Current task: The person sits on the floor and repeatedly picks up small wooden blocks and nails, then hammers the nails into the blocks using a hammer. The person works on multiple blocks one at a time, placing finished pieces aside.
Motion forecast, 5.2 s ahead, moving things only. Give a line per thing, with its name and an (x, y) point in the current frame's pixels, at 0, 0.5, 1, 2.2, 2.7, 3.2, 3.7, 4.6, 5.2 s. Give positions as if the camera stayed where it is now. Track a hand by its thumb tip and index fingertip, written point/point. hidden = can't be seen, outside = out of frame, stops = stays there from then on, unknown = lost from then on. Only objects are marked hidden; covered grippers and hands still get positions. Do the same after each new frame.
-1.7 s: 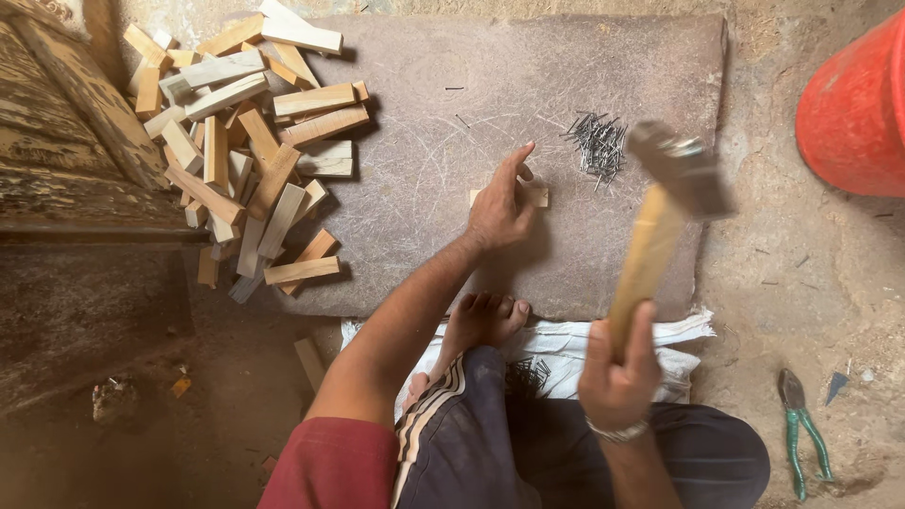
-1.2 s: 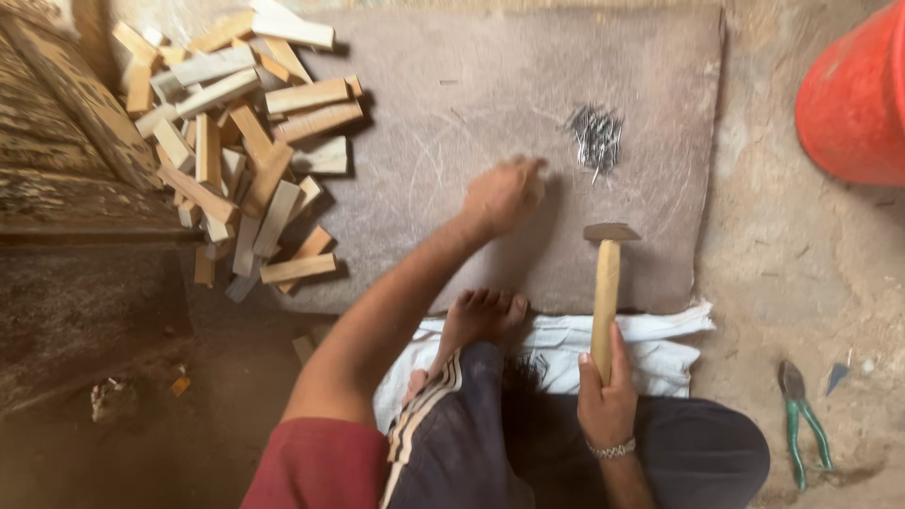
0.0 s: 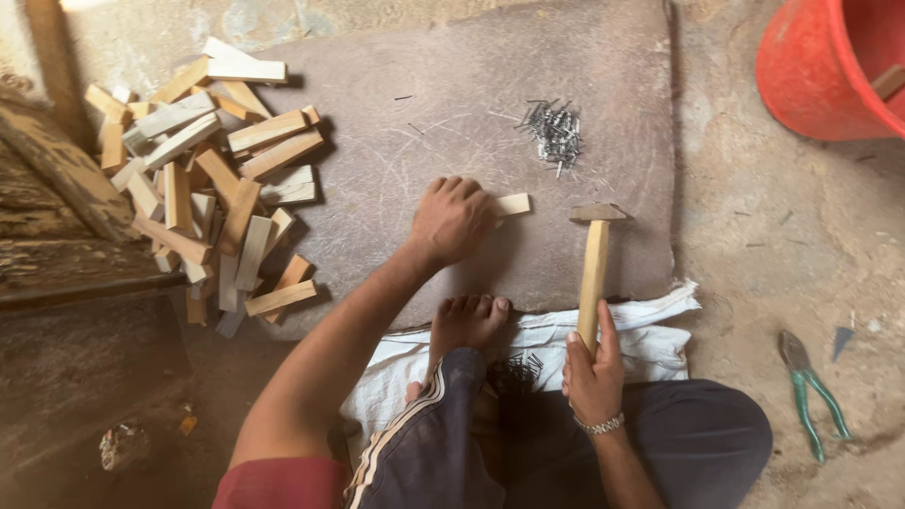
wooden-handled hammer: (594, 273) (594, 273) (547, 261) (575, 277) (562, 271) (544, 234) (543, 252) (590, 282) (576, 281)
pale wooden block: (498, 208) (486, 209) (502, 204) (470, 208) (469, 210) (471, 207) (470, 209) outside hidden
light brown wooden block: (280, 154) (280, 154) (280, 154) (280, 154) (280, 154) (280, 154) (280, 154) (280, 154) (246, 140)
left hand: (494, 220)/(486, 200) (556, 167)/(548, 186) (496, 205)/(499, 192) (497, 195)/(503, 187) (503, 197)/(506, 186) (503, 204)/(485, 152) (483, 206)/(478, 155) (753, 166)/(750, 121) (254, 146)/(248, 133)
right hand: (570, 336)/(599, 301) (569, 338)/(602, 304) (539, 324)/(562, 289) (560, 340)/(586, 302) (552, 331)/(578, 288) (545, 312)/(567, 273) (538, 314)/(561, 276) (575, 329)/(590, 297) (563, 328)/(573, 291)

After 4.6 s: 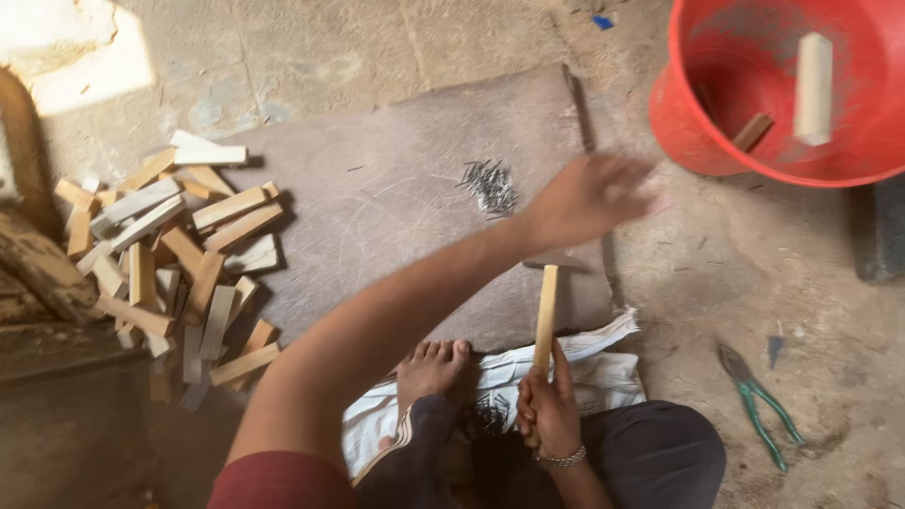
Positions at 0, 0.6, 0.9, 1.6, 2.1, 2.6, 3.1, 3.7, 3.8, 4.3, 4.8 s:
wooden-handled hammer: (546, 320) (532, 320) (538, 323) (541, 323) (538, 325) (494, 306) (518, 320) (510, 318) (497, 310) (492, 278) (492, 304)
pale wooden block: (813, 89) hidden hidden (718, 116) stops
light brown wooden block: (243, 228) (221, 218) (360, 224) (393, 244) (415, 258) (422, 257) (420, 256) (413, 259) stops
left hand: (651, 206)/(646, 170) (229, 223)/(223, 211) (353, 230)/(355, 233) (484, 228)/(475, 232) (493, 225)/(489, 224) (443, 252)/(445, 241) (444, 244)/(450, 240) (450, 250)/(453, 243) (450, 252)/(451, 237) (449, 255)/(428, 209) (445, 262)/(431, 213)
right hand: (536, 366)/(549, 335) (524, 366)/(532, 330) (531, 366)/(540, 335) (532, 366)/(546, 334) (524, 373)/(548, 338) (489, 362)/(512, 324) (508, 378)/(535, 340) (502, 372)/(526, 331) (497, 370)/(518, 329) (495, 342)/(512, 305) (488, 360)/(504, 321)

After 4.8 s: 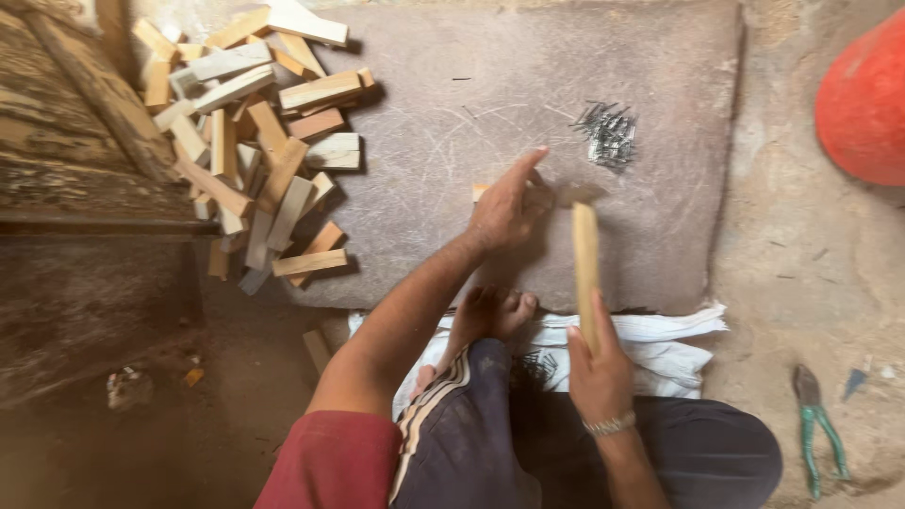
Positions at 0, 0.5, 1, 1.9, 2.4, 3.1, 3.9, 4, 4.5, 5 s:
wooden-handled hammer: (587, 266) (612, 238) (628, 336) (620, 276) (616, 278) (578, 272) (592, 288) (590, 286) (579, 245) (616, 250)
light brown wooden block: (509, 194) (511, 193) (518, 194) (530, 196) (530, 196) (501, 194) (501, 191) (498, 190) (491, 191) (498, 189)
left hand: (535, 205)/(540, 146) (538, 209)/(536, 141) (565, 246)/(561, 195) (557, 168)/(543, 184) (589, 159)/(581, 159) (522, 188)/(530, 179) (532, 187)/(531, 181) (531, 189)/(530, 181) (529, 194)/(518, 143) (511, 193)/(515, 140)
right hand: (569, 323)/(597, 286) (584, 310)/(617, 277) (549, 317)/(571, 284) (587, 334)/(622, 303) (584, 337)/(618, 307) (562, 329)/(591, 292) (570, 351)/(600, 315) (566, 348)/(597, 311) (557, 312)/(585, 274) (578, 319)/(621, 295)

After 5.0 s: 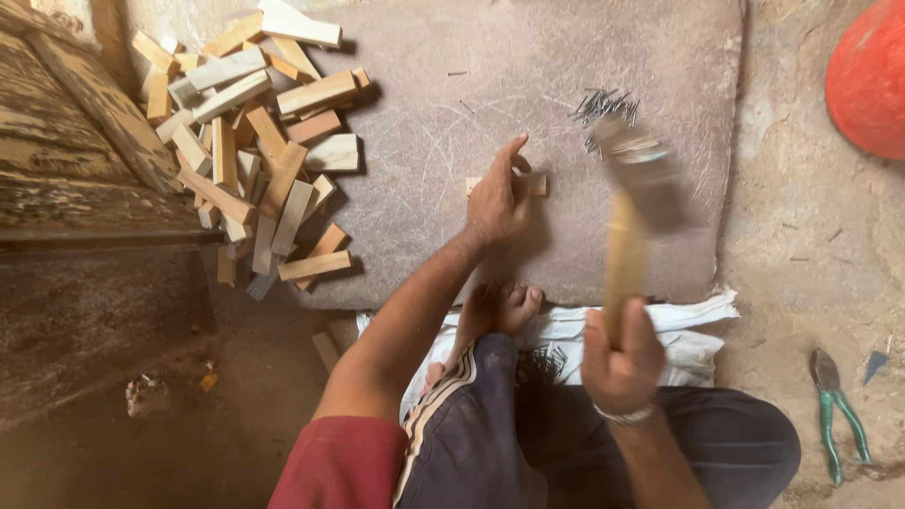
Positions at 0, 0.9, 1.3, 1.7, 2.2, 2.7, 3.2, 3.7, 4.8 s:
wooden-handled hammer: (628, 240) (616, 274) (625, 276) (611, 272) (638, 291) (645, 290) (639, 288) (584, 246) (614, 288)
light brown wooden block: (506, 185) (812, 52) (861, 49) outside outside outside outside hidden hidden
yellowish wooden block: (317, 92) (317, 92) (317, 92) (285, 85) (541, 161) (544, 190) (544, 190) (521, 184) (512, 186)
left hand: (519, 188)/(521, 135) (792, 94)/(757, 108) (605, 171)/(599, 139) (296, 100)/(291, 76) (545, 155)/(556, 155) (563, 159)/(560, 160) (597, 143)/(591, 150) (539, 171)/(538, 158) (546, 173)/(549, 169)
right hand: (593, 312)/(635, 286) (596, 329)/(617, 298) (605, 331)/(625, 299) (594, 328)/(614, 289) (622, 332)/(639, 300) (626, 330)/(644, 298) (616, 334)/(643, 303) (570, 309)/(600, 273) (590, 343)/(626, 310)

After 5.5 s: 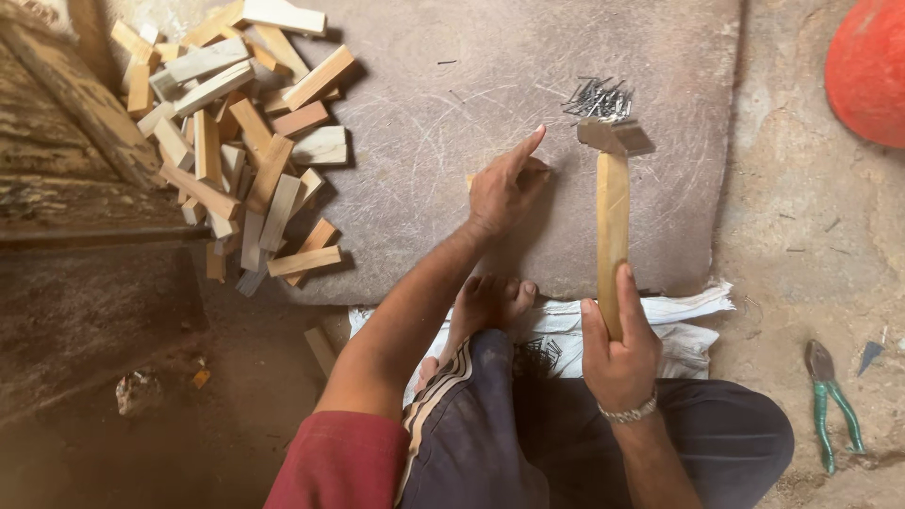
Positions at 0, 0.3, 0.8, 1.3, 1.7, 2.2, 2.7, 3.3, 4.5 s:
wooden-handled hammer: (612, 226) (591, 219) (574, 224) (608, 271) (638, 276) (637, 273) (576, 299) (592, 284) (591, 258)
yellowish wooden block: (505, 180) (503, 180) (503, 176) (507, 189) (511, 201) (515, 192) (521, 184) (521, 184) (505, 182)
left hand: (544, 179)/(540, 129) (545, 176)/(533, 122) (536, 183)/(530, 119) (538, 170)/(543, 135) (502, 192)/(501, 161) (558, 172)/(544, 164) (583, 146)/(594, 131) (596, 151)/(596, 133) (512, 181)/(518, 175)
right hand: (586, 305)/(622, 268) (583, 293)/(609, 258) (567, 291)/(594, 258) (589, 334)/(621, 297) (607, 338)/(643, 306) (606, 331)/(643, 297) (569, 358)/(593, 326) (575, 348)/(606, 313) (576, 318)/(608, 278)

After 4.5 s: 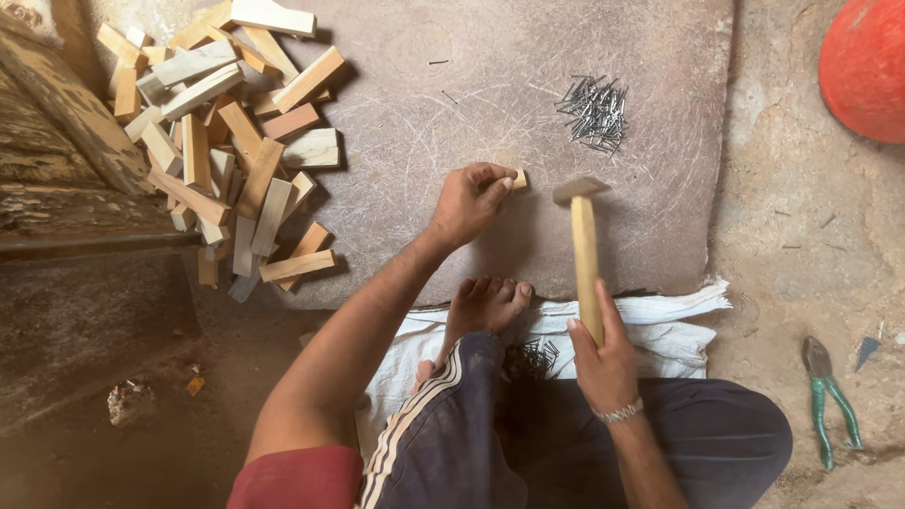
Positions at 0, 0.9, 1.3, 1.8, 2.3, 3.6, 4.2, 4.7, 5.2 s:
wooden-handled hammer: (585, 257) (595, 269) (582, 250) (581, 210) (562, 231) (604, 279) (626, 279) (633, 282) (637, 278)
yellowish wooden block: (498, 182) (488, 186) (481, 186) (478, 185) (479, 182) hidden hidden hidden hidden
orange wooden block: (308, 79) (308, 79) (308, 79) (308, 79) (308, 79) (310, 69) (477, 123) (532, 175) (532, 175)
left hand: (507, 181)/(512, 175) (519, 170)/(524, 164) (518, 176)/(517, 149) (519, 181)/(499, 129) (500, 181)/(494, 130) (317, 91)/(319, 67) (469, 129)/(477, 128) (532, 154)/(537, 136) (556, 105)/(567, 91)
right hand: (571, 318)/(603, 278) (575, 334)/(607, 294) (573, 319)/(604, 278) (574, 292)/(600, 251) (554, 299)/(582, 258) (589, 324)/(609, 285) (607, 322)/(626, 289) (613, 317)/(633, 286) (613, 320)/(638, 288)

